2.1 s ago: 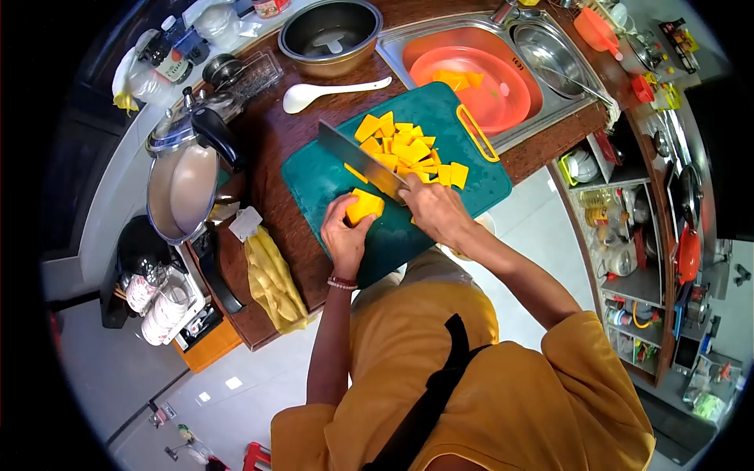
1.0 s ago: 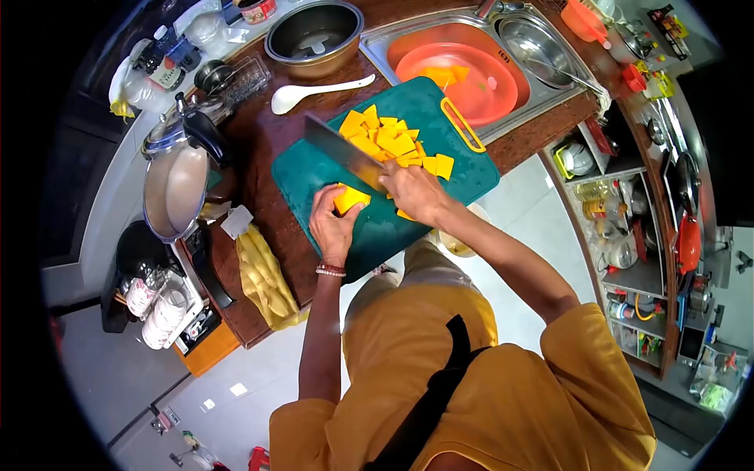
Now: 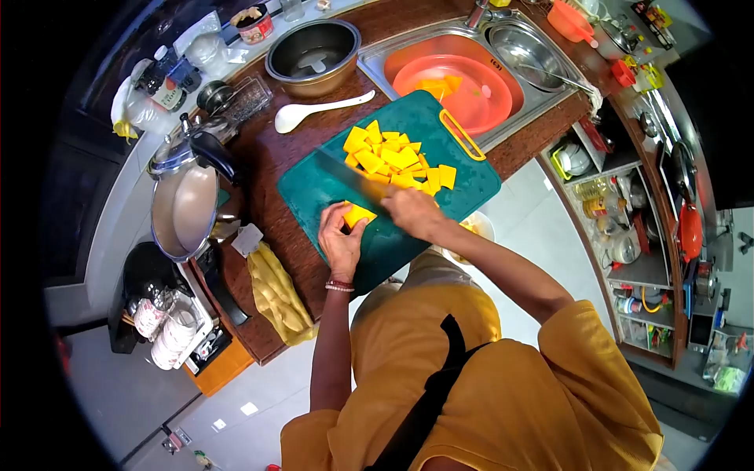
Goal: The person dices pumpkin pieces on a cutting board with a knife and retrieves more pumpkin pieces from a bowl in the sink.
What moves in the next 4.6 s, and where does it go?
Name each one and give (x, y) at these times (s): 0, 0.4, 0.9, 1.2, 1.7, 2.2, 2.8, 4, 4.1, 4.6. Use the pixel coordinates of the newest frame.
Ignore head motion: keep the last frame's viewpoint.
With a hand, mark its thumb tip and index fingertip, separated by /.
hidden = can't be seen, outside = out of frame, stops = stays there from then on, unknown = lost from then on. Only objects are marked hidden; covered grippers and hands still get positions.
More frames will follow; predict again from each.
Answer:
steel cleaver with dark handle: (359, 183) (398, 162) (398, 175) (414, 197) (431, 241) (433, 252) (397, 202) (340, 179) (343, 183) (340, 189)
pile of diced pumpkin: (394, 158) (408, 170) (405, 160) (407, 161) (399, 164) stops
left hand: (363, 220)/(351, 209) (359, 196)/(362, 181) (421, 189)/(432, 176) (404, 164)/(410, 148) (360, 232)/(343, 203) (364, 226)/(348, 197) (368, 223)/(351, 204) (362, 214)/(346, 202) stops
right hand: (385, 203)/(386, 194) (434, 202)/(440, 189) (440, 217)/(443, 206) (446, 228)/(449, 219) (475, 264)/(472, 258) (481, 270)/(479, 268) (438, 231)/(439, 224) (385, 203)/(387, 197) (390, 208)/(391, 202) (382, 209)/(387, 204)

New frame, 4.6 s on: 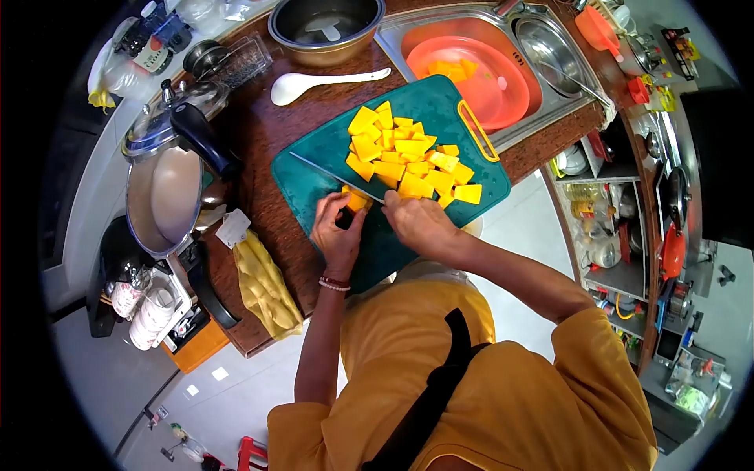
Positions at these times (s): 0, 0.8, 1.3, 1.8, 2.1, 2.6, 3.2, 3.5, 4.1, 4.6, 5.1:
steel cleaver with dark handle: (345, 183) (355, 177) (353, 183) (325, 165) (355, 156) (356, 181) (329, 180) (346, 168) (393, 152) (421, 163) (466, 137)
pile of diced pumpkin: (406, 154) (406, 154) (406, 154) (406, 154) (406, 154) (406, 154) (406, 154) (406, 154) (406, 154) (421, 157) (425, 164)
left hand: (362, 211)/(349, 198) (361, 213)/(352, 198) (359, 210)/(347, 198) (358, 208)/(349, 198) (354, 215)/(344, 202) (356, 213)/(348, 202) (353, 212)/(345, 202) (355, 203)/(347, 195) (366, 205)/(363, 198) (373, 160)/(378, 154) (411, 136)/(402, 123)
right hand: (390, 211)/(396, 204) (391, 203)/(395, 200) (389, 217)/(400, 214) (355, 197)/(365, 195) (385, 190)/(394, 190) (393, 222)/(404, 222) (369, 219)/(374, 217) (364, 200)/(369, 197) (413, 180)/(413, 186) (465, 199)/(472, 189) (495, 194)/(506, 189)

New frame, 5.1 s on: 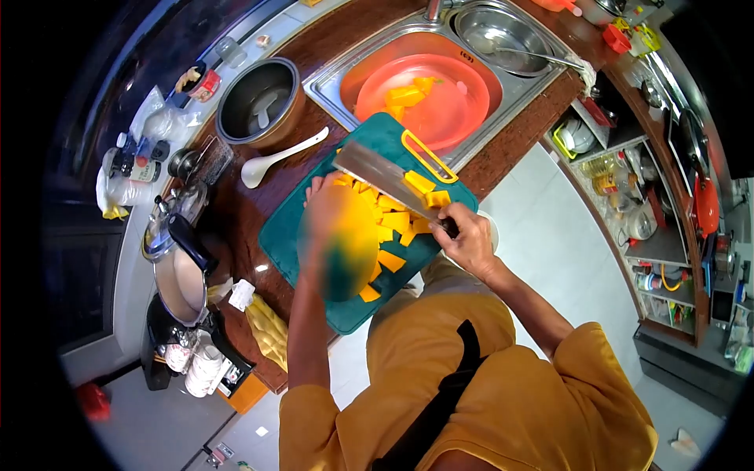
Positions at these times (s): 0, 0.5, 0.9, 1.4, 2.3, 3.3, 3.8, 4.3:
steel cleaver with dark handle: (389, 180) (350, 232) (348, 253) (432, 203) (426, 183) (514, 154) (525, 168) (526, 150)
pumpkin wedge: (404, 95) (404, 95) (404, 95) (404, 95) (404, 95) (409, 92) (387, 101) hidden
left hand: (350, 191)/(342, 180) (374, 249)/(388, 226) (384, 241)/(389, 216) (345, 292)/(320, 262) (332, 223)/(324, 209) (414, 84)/(407, 78) (429, 102)/(424, 92) (458, 5)/(465, 4)
right hand: (435, 225)/(444, 218) (404, 249)/(400, 236) (398, 262)/(396, 254) (479, 244)/(476, 228) (459, 220)/(459, 208) (531, 190)/(532, 184) (542, 200)/(542, 190) (539, 191)/(539, 181)

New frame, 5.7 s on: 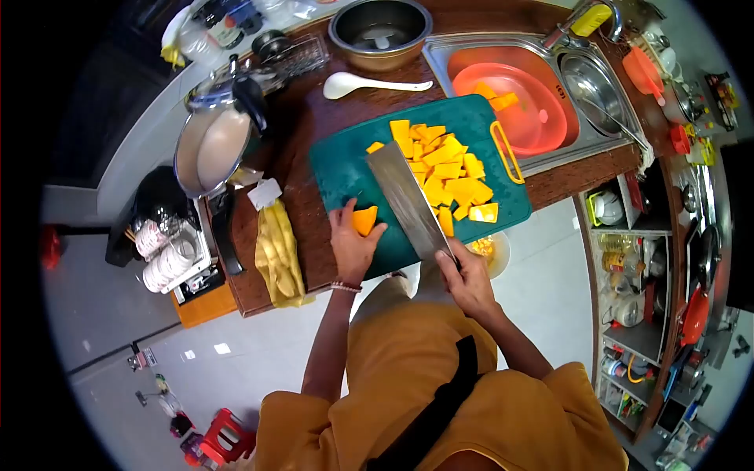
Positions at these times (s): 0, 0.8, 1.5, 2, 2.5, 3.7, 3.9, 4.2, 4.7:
steel cleaver with dark handle: (411, 205) (356, 214) (343, 224) (380, 184) (358, 191) (384, 182) (389, 187) (378, 184) (350, 169)
pumpkin wedge: (364, 219) (359, 216) (359, 216) (365, 212) (368, 209) (369, 205) (364, 195) stops
left hand: (384, 226)/(356, 199) (358, 156)/(349, 150) (341, 168)/(332, 167) (359, 211)/(347, 197) (368, 217)/(361, 206) (366, 210)/(368, 198) (359, 199)/(357, 191) (353, 198)/(350, 186) (360, 197)/(357, 190)
right hand: (440, 257)/(436, 247) (395, 240)/(393, 232) (384, 247)/(382, 242) (410, 222)/(415, 218) (397, 226)/(400, 219) (407, 219)/(413, 214) (410, 223)/(417, 220) (400, 222)/(408, 221) (377, 208)/(378, 201)

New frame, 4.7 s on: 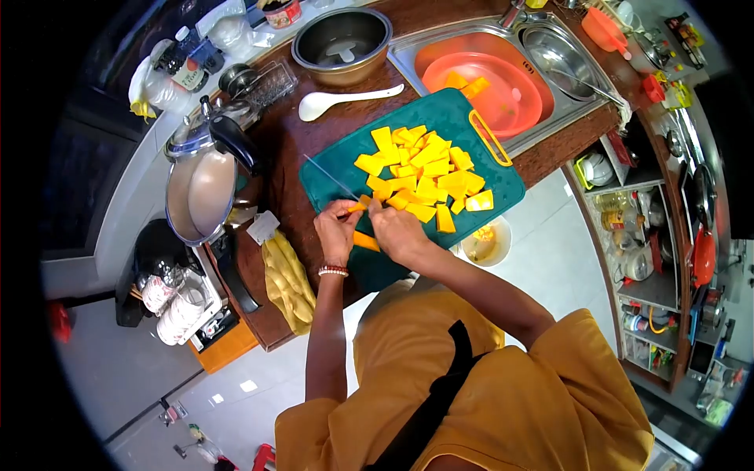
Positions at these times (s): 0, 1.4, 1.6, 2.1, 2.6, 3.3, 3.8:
steel cleaver with dark handle: (342, 186) (419, 147) (408, 179) (373, 210) (347, 182) (336, 187) (354, 203)
pumpkin wedge: (357, 206) (369, 178) hidden hidden hidden hidden hidden
narrow pumpkin strip: (365, 241) (365, 241) (364, 241) (371, 227) (367, 228) (359, 224) (365, 221)
left hand: (357, 212)/(353, 205) (368, 189)/(364, 171) (356, 246)/(364, 225) (372, 235)/(364, 225) (369, 235)/(363, 226) (368, 226)/(360, 217) (365, 230)/(359, 222)
right hand: (377, 219)/(376, 211) (442, 191)/(447, 189) (433, 217)/(438, 215) (410, 243)/(416, 238) (374, 210)/(377, 204) (367, 215)/(370, 205) (394, 236)/(396, 231)

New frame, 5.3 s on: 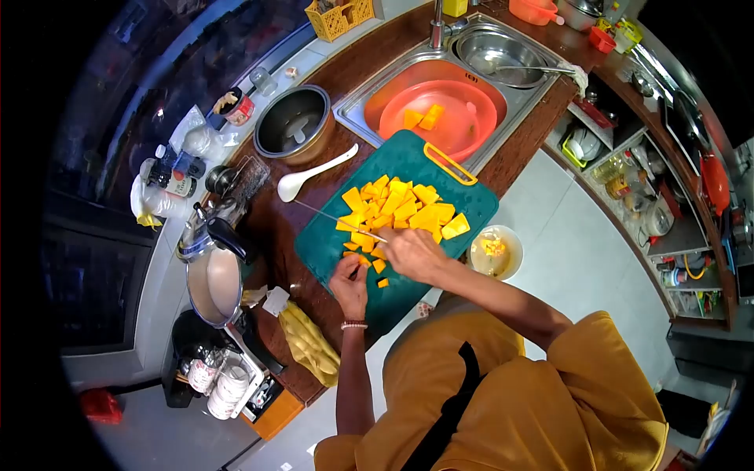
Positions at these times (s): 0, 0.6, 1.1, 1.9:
steel cleaver with dark handle: (346, 224) (384, 232) (382, 167) (300, 88)
pile of diced pumpkin: (398, 213) (404, 209) (396, 239) (396, 239)
left hand: (364, 264)/(358, 257) (400, 232)/(411, 215) (312, 268)/(309, 259) (357, 280)/(344, 273)
right hand: (387, 249)/(389, 240) (432, 262)/(425, 251) (441, 195)/(438, 182) (374, 84)/(367, 73)

